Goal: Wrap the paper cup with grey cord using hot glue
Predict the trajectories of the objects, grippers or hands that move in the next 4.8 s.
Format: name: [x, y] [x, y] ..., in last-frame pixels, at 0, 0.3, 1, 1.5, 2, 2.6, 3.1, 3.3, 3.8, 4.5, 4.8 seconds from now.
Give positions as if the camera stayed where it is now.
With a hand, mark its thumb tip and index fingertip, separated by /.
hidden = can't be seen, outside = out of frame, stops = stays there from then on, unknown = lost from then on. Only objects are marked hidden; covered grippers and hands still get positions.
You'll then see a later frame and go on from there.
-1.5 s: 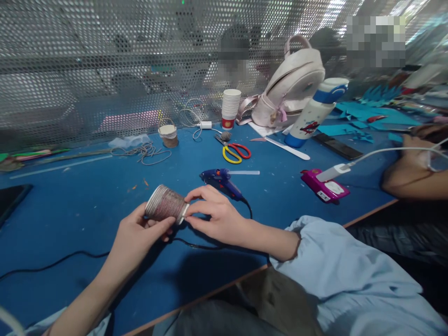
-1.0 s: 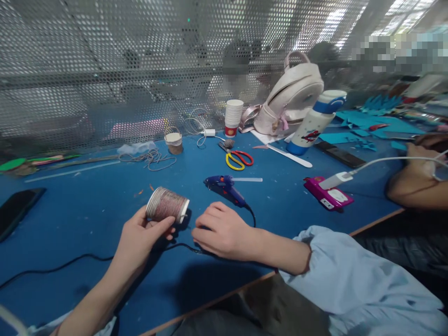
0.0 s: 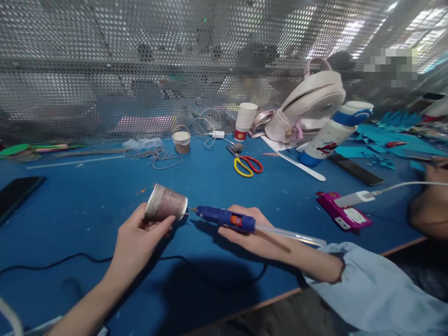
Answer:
blue hot glue gun: [225, 218] [223, 224] [221, 231] [223, 232] [223, 236] [230, 224] [233, 219] [233, 224] [233, 222] [230, 225] [225, 234]
right hand: [218, 228]/[227, 229] [215, 234]/[222, 232] [218, 242]/[219, 236] [219, 242]/[222, 237] [220, 247]/[221, 240] [220, 234]/[228, 236] [222, 229]/[236, 233] [222, 234]/[232, 237] [222, 231]/[234, 235] [220, 234]/[232, 238] [216, 244]/[225, 245]

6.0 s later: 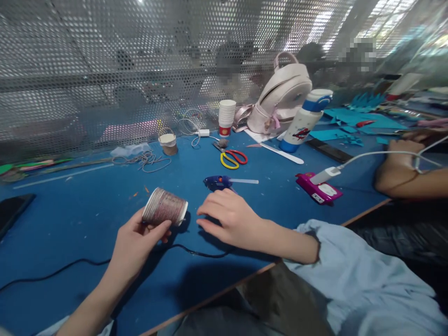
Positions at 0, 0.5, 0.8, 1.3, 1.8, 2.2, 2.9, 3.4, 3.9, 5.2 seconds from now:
cord-wrapped paper cup: [166, 207] [167, 208] [168, 210] [168, 211] [169, 212] [170, 211] [168, 211] [167, 209] [172, 206] [133, 196]
left hand: [172, 219]/[163, 217] [173, 222]/[166, 218] [175, 223]/[168, 220] [176, 224]/[169, 220] [174, 226]/[169, 222] [174, 226]/[171, 222] [173, 226]/[166, 219] [164, 212]/[163, 215] [173, 221]/[168, 214] [141, 201]/[137, 196]
right hand: [198, 222]/[200, 219] [184, 219]/[188, 219] [185, 215]/[189, 217] [187, 213]/[192, 218] [190, 213]/[194, 219] [190, 212]/[195, 218] [194, 205]/[196, 209] [187, 214]/[192, 210] [191, 202]/[194, 198] [169, 181]/[162, 181]

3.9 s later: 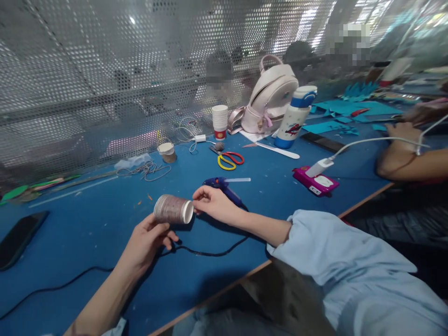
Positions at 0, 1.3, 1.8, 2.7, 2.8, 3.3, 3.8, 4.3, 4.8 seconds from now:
cord-wrapped paper cup: [174, 210] [142, 200] [144, 202] [145, 201] [144, 201] [153, 205] [147, 207] [149, 207] [146, 209]
loose grey cord: [149, 170] [149, 170] [153, 167] [166, 160] [164, 155] [160, 155] [168, 171] [165, 176] [165, 178]
left hand: [175, 224]/[170, 219] [145, 209]/[141, 204] [139, 209]/[138, 205] [139, 211]/[138, 205] [138, 211]/[137, 206] [139, 213]/[141, 217] [143, 216]/[138, 224] [145, 219]/[145, 213] [125, 177]/[127, 171]
right hand: [192, 205]/[193, 201] [169, 187]/[162, 187] [156, 169]/[158, 163] [143, 134]/[148, 133] [145, 132]/[147, 131] [148, 127]/[144, 124] [154, 134]/[146, 129] [172, 178]/[175, 173] [153, 173]/[158, 176]

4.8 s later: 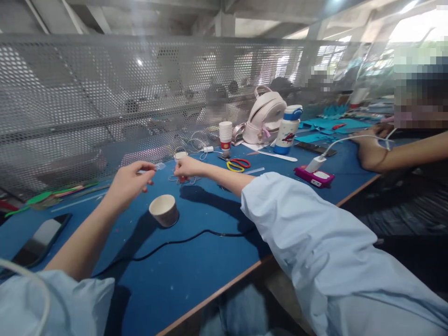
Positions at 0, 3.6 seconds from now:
loose grey cord: [183, 180] [213, 213]
left hand: [157, 173]/[156, 170] [141, 190]/[139, 189]
right hand: [172, 176]/[176, 178] [238, 189]/[235, 191]

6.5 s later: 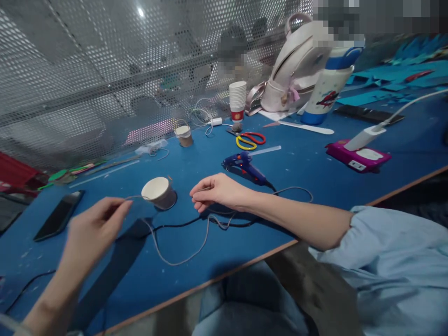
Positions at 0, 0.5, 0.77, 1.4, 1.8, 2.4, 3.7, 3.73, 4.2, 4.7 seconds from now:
cord-wrapped paper cup: [159, 193] [159, 193] [160, 192] [167, 189] [179, 191] [177, 198] stops
loose grey cord: [199, 247] [197, 251] [205, 242] [207, 240] [210, 234] stops
left hand: [129, 208]/[125, 210] [128, 233]/[128, 214] [162, 197]/[165, 189] [159, 196]/[152, 196] [172, 200]/[166, 200] [173, 196]/[171, 194] [171, 194]/[174, 192] [171, 194]/[175, 192] [176, 198]/[178, 193] [187, 207]/[183, 199]
right hand: [191, 198]/[190, 197] [188, 203]/[189, 201] [190, 197]/[187, 196] [192, 194]/[193, 195] [198, 184]/[201, 183] [193, 187]/[196, 188] [199, 191]/[197, 191] [198, 193]/[196, 193] [195, 203]/[198, 207] [190, 199]/[198, 199]

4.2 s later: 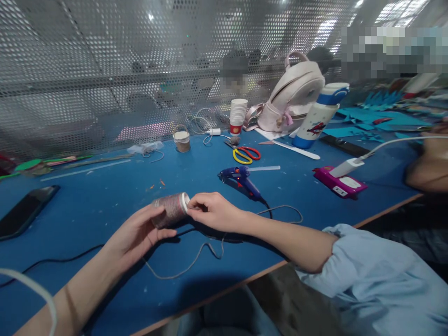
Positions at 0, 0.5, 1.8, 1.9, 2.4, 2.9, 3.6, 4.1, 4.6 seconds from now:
blue hot glue gun: [238, 179] [238, 179] [238, 179] [238, 179] [238, 179] [238, 179] [226, 178] [217, 223] [217, 222]
loose grey cord: [204, 245] [205, 245] [205, 245] [204, 244] [204, 246] [206, 246] [207, 246] [210, 258] [209, 259]
left hand: [170, 206]/[171, 200] [179, 217]/[175, 207] [175, 213]/[170, 205] [173, 213]/[167, 209] [171, 216]/[170, 213] [176, 221]/[175, 213] [180, 221]/[175, 212] [177, 218]/[176, 210] [177, 218]/[176, 210]
right hand: [188, 212]/[191, 217] [184, 208]/[193, 209] [182, 218]/[185, 216] [185, 217]/[185, 219] [194, 234]/[196, 224] [242, 196]/[246, 200] [219, 191]/[223, 193] [210, 234]/[218, 230] [213, 234]/[217, 231]

